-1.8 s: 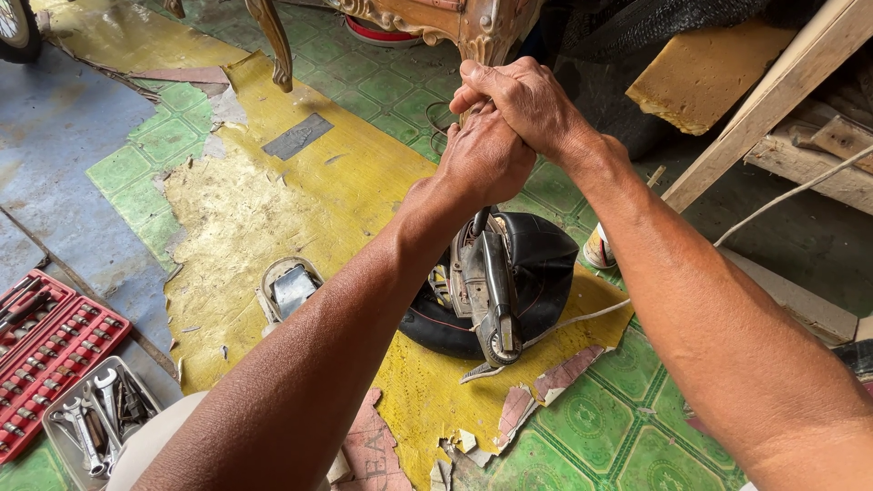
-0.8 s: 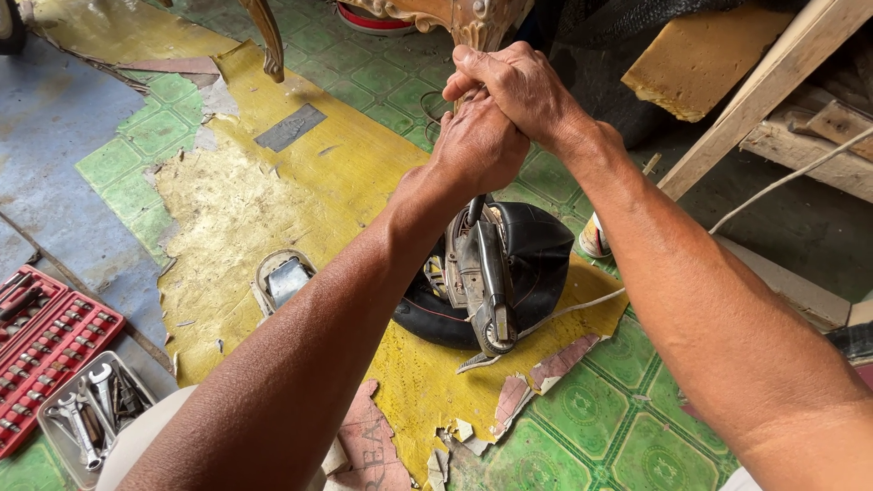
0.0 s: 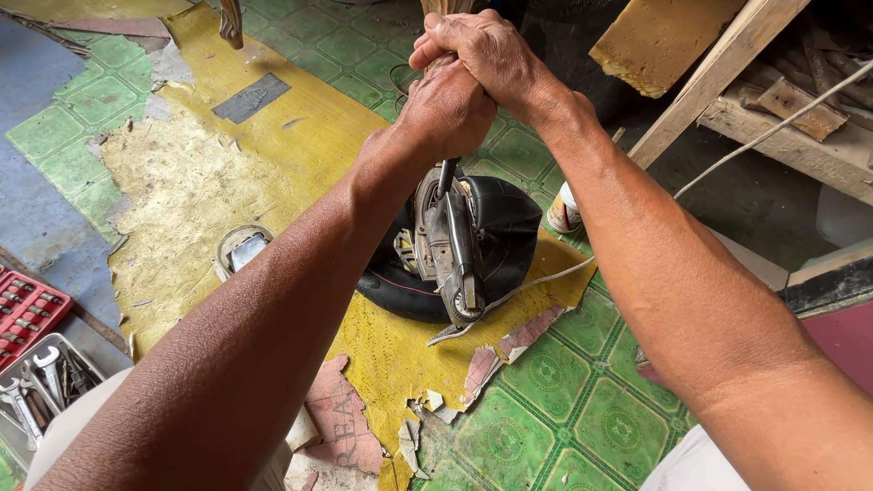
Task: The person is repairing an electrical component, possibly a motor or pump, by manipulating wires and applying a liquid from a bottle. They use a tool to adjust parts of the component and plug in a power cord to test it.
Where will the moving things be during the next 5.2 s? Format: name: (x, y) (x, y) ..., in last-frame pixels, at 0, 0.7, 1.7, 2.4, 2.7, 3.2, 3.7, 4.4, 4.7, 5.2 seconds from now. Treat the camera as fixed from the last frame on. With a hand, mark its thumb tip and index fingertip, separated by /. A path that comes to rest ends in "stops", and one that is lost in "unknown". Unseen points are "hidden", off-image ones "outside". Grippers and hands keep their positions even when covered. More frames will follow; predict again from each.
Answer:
dark metal rod handle: (457, 130) (458, 129) (459, 125) (461, 98) (460, 101) (465, 104) stops
left hand: (479, 97)/(488, 94) (485, 93)/(491, 98) (465, 30)/(451, 25) (464, 88)/(451, 107) (456, 121)/(440, 133) (467, 126)/(454, 115) (455, 135)/(453, 106) stops
right hand: (439, 23)/(417, 60) (439, 21)/(419, 62) (457, 21)/(452, 12) (478, 95)/(478, 103) (476, 89)/(467, 95) (479, 82)/(490, 63) (472, 92)/(488, 63) stops

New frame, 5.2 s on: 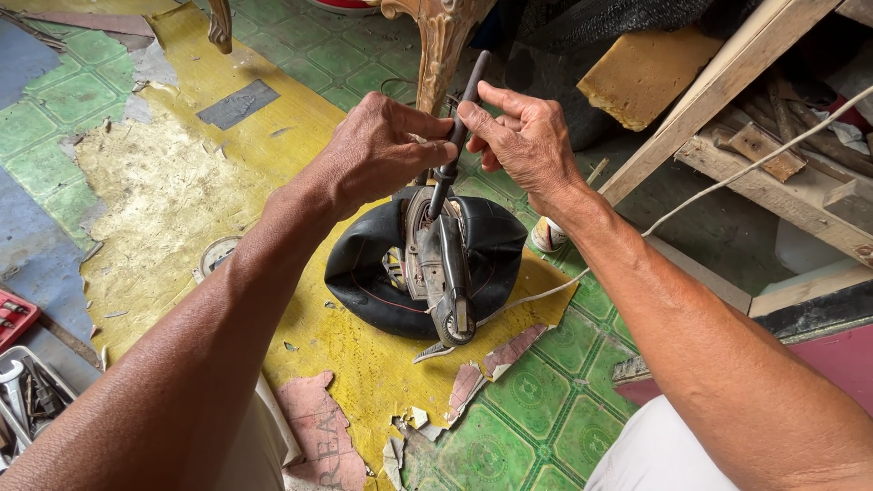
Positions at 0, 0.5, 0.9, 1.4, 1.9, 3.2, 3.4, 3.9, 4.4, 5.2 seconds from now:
right hand: (464, 113)/(479, 84) (464, 111)/(479, 83) (465, 112)/(481, 85) (460, 117)/(479, 88) (460, 116)/(479, 89) (455, 110)/(456, 121) (456, 110)/(455, 121) (456, 110)/(451, 117) (464, 97)/(453, 102) (470, 96)/(457, 101)

